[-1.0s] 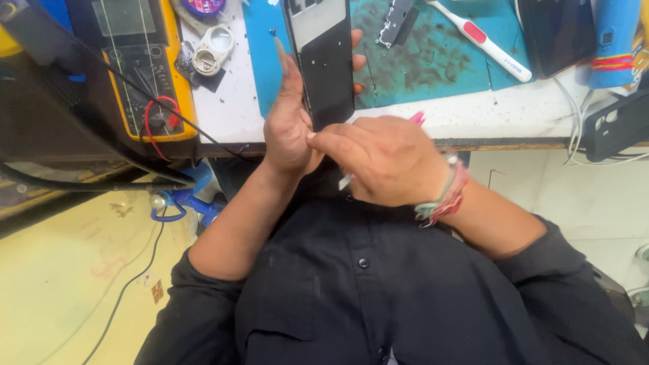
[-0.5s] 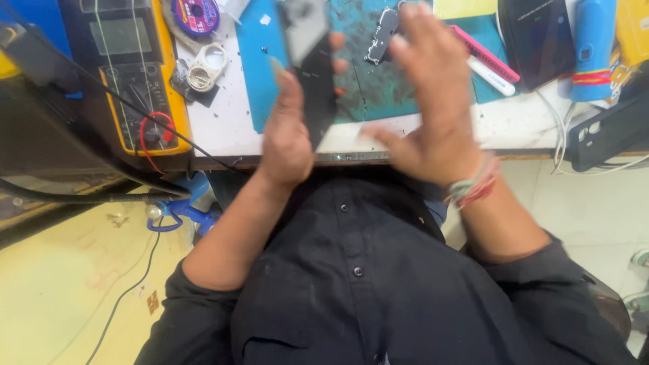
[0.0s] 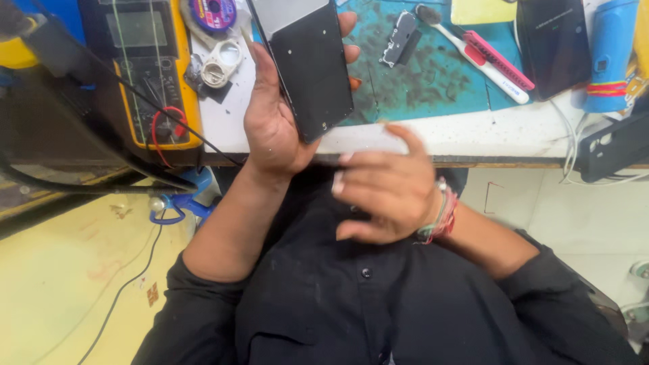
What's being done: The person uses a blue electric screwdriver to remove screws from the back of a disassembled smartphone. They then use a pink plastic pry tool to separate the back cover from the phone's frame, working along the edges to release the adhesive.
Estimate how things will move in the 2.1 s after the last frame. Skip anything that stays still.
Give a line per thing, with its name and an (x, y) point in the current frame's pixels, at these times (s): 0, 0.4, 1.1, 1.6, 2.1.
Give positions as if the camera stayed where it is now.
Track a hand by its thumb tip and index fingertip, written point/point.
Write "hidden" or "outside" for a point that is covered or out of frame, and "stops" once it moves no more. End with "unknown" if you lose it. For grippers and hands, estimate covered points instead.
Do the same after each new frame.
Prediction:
black and silver disassembled smartphone: (304, 53) (332, 86) (369, 101) (354, 97) (362, 87)
left hand: (248, 46)/(324, 26) (286, 90)/(358, 78) (290, 24)/outside (290, 110)/(289, 96) (262, 120)/(220, 68)
right hand: (334, 233)/(334, 174) (377, 76)/outside (440, 98)/(430, 93) (416, 108)/(414, 93) (544, 74)/(561, 57)

